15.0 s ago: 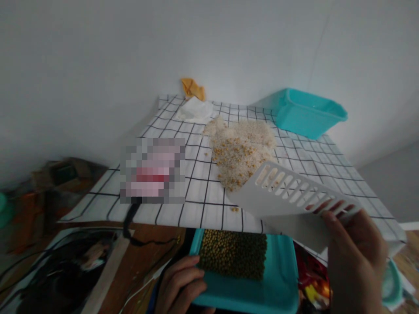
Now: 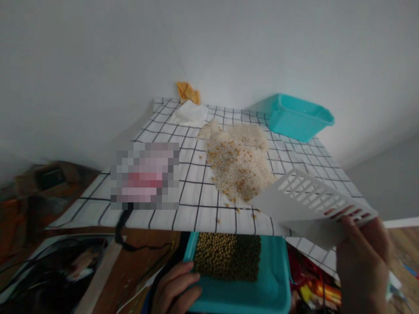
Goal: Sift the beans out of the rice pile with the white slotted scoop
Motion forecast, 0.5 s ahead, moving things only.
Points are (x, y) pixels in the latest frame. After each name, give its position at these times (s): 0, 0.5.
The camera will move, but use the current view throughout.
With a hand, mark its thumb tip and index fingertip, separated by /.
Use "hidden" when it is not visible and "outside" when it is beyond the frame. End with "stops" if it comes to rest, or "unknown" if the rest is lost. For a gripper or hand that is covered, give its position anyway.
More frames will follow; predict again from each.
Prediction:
white slotted scoop: (310, 207) (318, 218)
right hand: (340, 212)/(342, 210) (351, 224)/(353, 220)

